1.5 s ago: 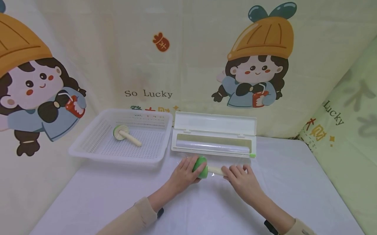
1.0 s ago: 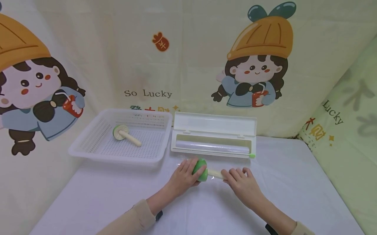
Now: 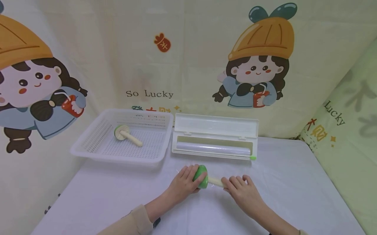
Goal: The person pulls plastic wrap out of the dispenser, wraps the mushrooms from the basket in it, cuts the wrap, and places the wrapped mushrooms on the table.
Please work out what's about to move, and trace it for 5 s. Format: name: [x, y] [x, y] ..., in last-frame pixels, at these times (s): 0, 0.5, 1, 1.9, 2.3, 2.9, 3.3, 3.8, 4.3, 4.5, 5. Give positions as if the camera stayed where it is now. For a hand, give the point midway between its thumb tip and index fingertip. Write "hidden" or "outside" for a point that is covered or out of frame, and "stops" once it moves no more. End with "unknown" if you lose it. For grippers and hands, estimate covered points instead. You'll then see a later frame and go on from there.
green-capped toy mushroom: [207, 179] [208, 182] [207, 186] [207, 190] [207, 192] [207, 196] [207, 199] [206, 202] [207, 204] [207, 206] [207, 209]
clear plastic wrap sheet: [214, 170] [214, 171] [214, 173] [212, 176] [212, 178] [211, 180] [211, 181] [210, 183] [209, 184] stops
left hand: [203, 183] [203, 186] [202, 190] [201, 194] [201, 197] [201, 201] [201, 203] [201, 205] [201, 209] [201, 211] [201, 214]
right hand: [225, 186] [224, 190] [224, 193] [223, 199] [223, 202] [223, 206] [223, 209] [222, 212] [222, 215] [221, 217] [221, 220]

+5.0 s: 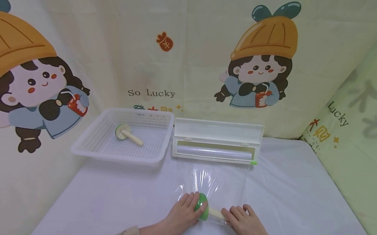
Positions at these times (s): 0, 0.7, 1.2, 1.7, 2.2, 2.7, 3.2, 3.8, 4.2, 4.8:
green-capped toy mushroom: [208, 210] [207, 206] [206, 197] [208, 188] [208, 174] [208, 170] [209, 168] [209, 161] [210, 159] [210, 153]
clear plastic wrap sheet: [211, 187] [209, 181] [208, 172] [212, 166] [213, 160] [213, 157] [215, 156] [214, 154] [214, 153] [213, 149]
left hand: [203, 215] [203, 212] [203, 203] [204, 192] [205, 179] [205, 174] [206, 169] [207, 164] [208, 163] [207, 157]
right hand: [223, 221] [225, 214] [224, 203] [224, 193] [223, 181] [222, 175] [222, 171] [220, 167] [220, 166] [220, 159]

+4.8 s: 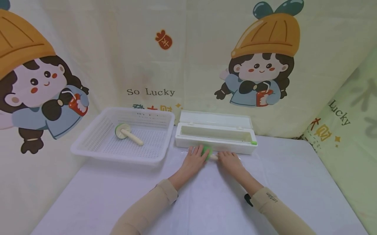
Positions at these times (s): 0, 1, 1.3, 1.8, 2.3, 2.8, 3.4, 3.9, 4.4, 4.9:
left hand: [208, 157] [211, 155] [219, 154] [248, 145] [255, 143] [255, 144] [252, 145] [219, 139] [212, 139] [192, 137]
right hand: [220, 158] [250, 146] stops

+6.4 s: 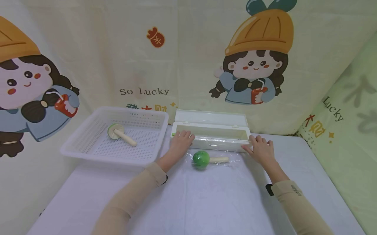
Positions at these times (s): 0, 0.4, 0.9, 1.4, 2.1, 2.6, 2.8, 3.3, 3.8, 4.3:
clear plastic wrap sheet: [211, 157] [211, 157] [212, 160] [216, 164] [211, 163] [204, 164] stops
left hand: [191, 141] [189, 139] [194, 146] [195, 165] [196, 170] [196, 170] [197, 167] [190, 162] [196, 163] [208, 162]
right hand: [248, 143] [247, 143] [246, 154] [247, 171] [231, 160] [212, 164] stops

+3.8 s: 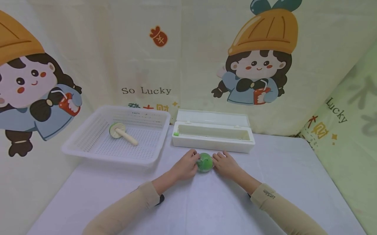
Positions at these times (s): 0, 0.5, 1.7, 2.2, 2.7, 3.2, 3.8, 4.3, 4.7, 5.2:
green-capped toy mushroom: [207, 163] [209, 163] [208, 160] [210, 160] [209, 161] [209, 160] [210, 164] [212, 172] stops
clear plastic wrap sheet: [207, 163] [209, 163] [209, 160] [212, 160] [213, 161] [216, 160] [216, 165] [218, 172] [215, 173] [214, 175]
left hand: [198, 163] [209, 162] [209, 160] [212, 161] [208, 161] [204, 161] [205, 165] [208, 171] [210, 172] [211, 173]
right hand: [213, 165] [214, 165] [213, 164] [219, 161] [221, 159] [230, 164] [234, 170] [233, 172] [227, 174] [220, 178]

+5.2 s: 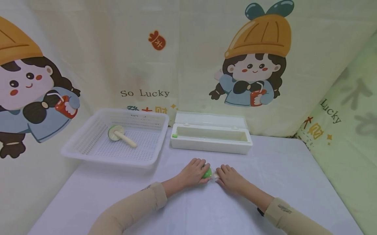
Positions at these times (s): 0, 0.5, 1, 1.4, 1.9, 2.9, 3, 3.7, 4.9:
green-capped toy mushroom: [210, 174] [210, 174] [211, 174] [233, 170] [276, 180] [297, 184] [298, 184] [306, 186] [306, 186]
clear plastic wrap sheet: [213, 175] [212, 176] [212, 175] [234, 171] [277, 180] [297, 184] [298, 184] [307, 186] [307, 186]
left hand: [210, 174] [210, 175] [213, 174] [233, 171] [280, 183] [248, 177] [240, 172] [193, 136] [186, 136]
right hand: [218, 178] [216, 180] [219, 178] [239, 174] [282, 181] [309, 188] [310, 186] [257, 142] [241, 143]

